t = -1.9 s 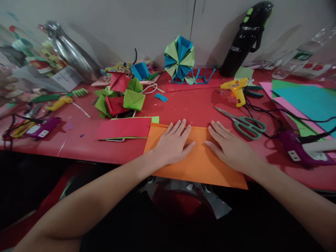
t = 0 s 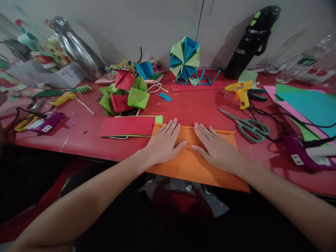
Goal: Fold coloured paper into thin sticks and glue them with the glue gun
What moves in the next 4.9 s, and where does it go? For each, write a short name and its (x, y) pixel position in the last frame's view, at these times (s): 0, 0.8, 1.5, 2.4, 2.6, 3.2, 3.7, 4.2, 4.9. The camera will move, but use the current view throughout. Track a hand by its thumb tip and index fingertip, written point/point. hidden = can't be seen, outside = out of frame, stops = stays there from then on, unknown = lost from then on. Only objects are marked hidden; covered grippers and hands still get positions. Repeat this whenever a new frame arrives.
left hand: (186, 143)/(180, 125) (169, 137)/(169, 125) (182, 127)/(183, 129) (176, 128)/(179, 130) (173, 129)/(177, 131) (190, 146)/(190, 131) (199, 152)/(192, 131) (199, 152)/(192, 132) (185, 150)/(181, 130)
right hand: (194, 149)/(193, 126) (197, 144)/(193, 126) (203, 130)/(195, 127) (201, 130)/(197, 130) (204, 132)/(198, 133) (203, 142)/(196, 134) (204, 150)/(206, 132) (224, 153)/(230, 135) (198, 150)/(198, 134)

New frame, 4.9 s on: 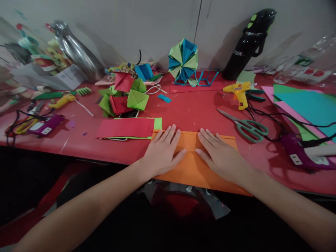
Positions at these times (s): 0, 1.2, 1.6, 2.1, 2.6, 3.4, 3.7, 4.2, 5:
left hand: (184, 151)/(180, 131) (172, 129)/(169, 133) (171, 132)/(171, 132) (164, 138)/(170, 137) (192, 154)/(192, 136) (179, 152)/(172, 132) (171, 144)/(171, 134) (157, 138)/(165, 140) (163, 132)/(165, 133)
right hand: (198, 151)/(198, 135) (205, 132)/(201, 134) (204, 134)/(203, 134) (212, 143)/(207, 145) (208, 148)/(201, 143) (216, 160)/(218, 137) (223, 163)/(225, 140) (241, 131)/(235, 129) (236, 138)/(232, 138)

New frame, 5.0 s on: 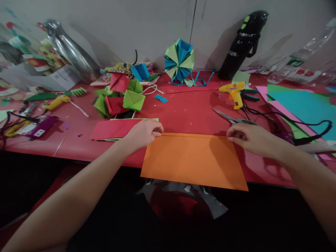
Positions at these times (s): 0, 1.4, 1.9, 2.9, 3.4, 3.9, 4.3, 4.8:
orange paper sheet: (192, 158) (192, 160) (192, 159) (192, 160) (193, 160) (191, 141) stops
left hand: (160, 133)/(162, 134) (186, 155)/(183, 137) (187, 157)/(186, 139) (157, 138)/(162, 142) (159, 135)/(161, 137) (157, 128)/(160, 130) (175, 137)/(173, 125) (183, 143)/(177, 125)
right hand: (231, 137)/(228, 137) (204, 150)/(198, 138) (201, 155)/(196, 137) (221, 138)/(222, 140) (222, 137)/(223, 138) unknown

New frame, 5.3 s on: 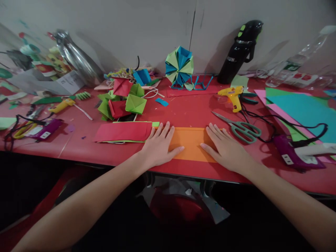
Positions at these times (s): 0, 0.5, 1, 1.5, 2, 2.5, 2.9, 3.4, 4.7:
orange paper sheet: (190, 144) (192, 145) (193, 148) (198, 179) (201, 183) (196, 168) (207, 149) (197, 149) (191, 145)
left hand: (183, 148)/(173, 127) (177, 137)/(172, 131) (174, 134)/(172, 133) (200, 145)/(194, 148) (196, 150)/(191, 147) (194, 150)/(195, 147) (180, 138)/(184, 140) (167, 135)/(169, 135) (162, 130)/(162, 132)
right hand: (202, 146)/(205, 127) (217, 137)/(214, 131) (217, 130)/(222, 130) (196, 140)/(196, 127) (199, 139)/(199, 141) (210, 121)/(214, 129) (236, 106)/(236, 114) (233, 120)/(236, 126) (228, 127)/(230, 131)

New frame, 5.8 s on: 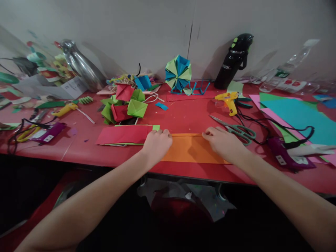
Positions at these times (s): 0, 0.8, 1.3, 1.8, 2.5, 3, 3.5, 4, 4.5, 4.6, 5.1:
orange paper sheet: (189, 148) (190, 149) (191, 150) (191, 151) (190, 153) (191, 154) (190, 156) stops
left hand: (163, 141)/(166, 140) (167, 136)/(170, 138) (168, 140)/(171, 142) (169, 143)/(172, 144) (172, 142)/(173, 144) (171, 144)/(174, 145) (172, 150)/(173, 153) (174, 147)/(175, 149) (171, 154)/(173, 159) (172, 151)/(174, 157) (170, 154)/(172, 155)
right hand: (212, 139)/(203, 138) (207, 137)/(203, 138) (204, 137)/(203, 138) (206, 142)/(205, 145) (209, 144)/(206, 146) (205, 143)/(205, 146) (205, 151)/(205, 155) (207, 150)/(205, 151) (207, 153)/(206, 158) (206, 152)/(205, 154) (209, 155)/(207, 158)

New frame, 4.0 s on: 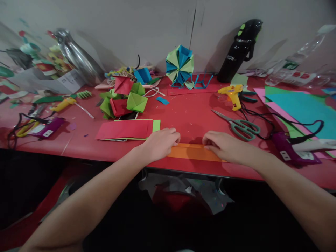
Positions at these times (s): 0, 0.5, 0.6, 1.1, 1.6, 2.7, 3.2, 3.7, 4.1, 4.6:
orange paper sheet: (191, 152) (192, 154) (191, 154) (190, 153) (191, 157) (188, 155) (189, 154) (191, 159) (184, 152) (189, 144)
left hand: (175, 142)/(176, 144) (172, 149)/(174, 154) (173, 146)/(175, 152) (171, 149)/(173, 150) (169, 151)/(170, 156) (169, 151)/(172, 152) (187, 152)/(186, 156) (184, 159)/(175, 165) (161, 155)/(164, 157) (166, 149)/(170, 145)
right hand: (208, 146)/(207, 146) (209, 148)/(207, 153) (208, 148)/(207, 149) (211, 150)/(209, 153) (211, 159)/(209, 163) (205, 156)/(207, 157) (197, 152)/(200, 157) (200, 160)/(210, 166) (207, 154)/(220, 159) (212, 140)/(214, 146)

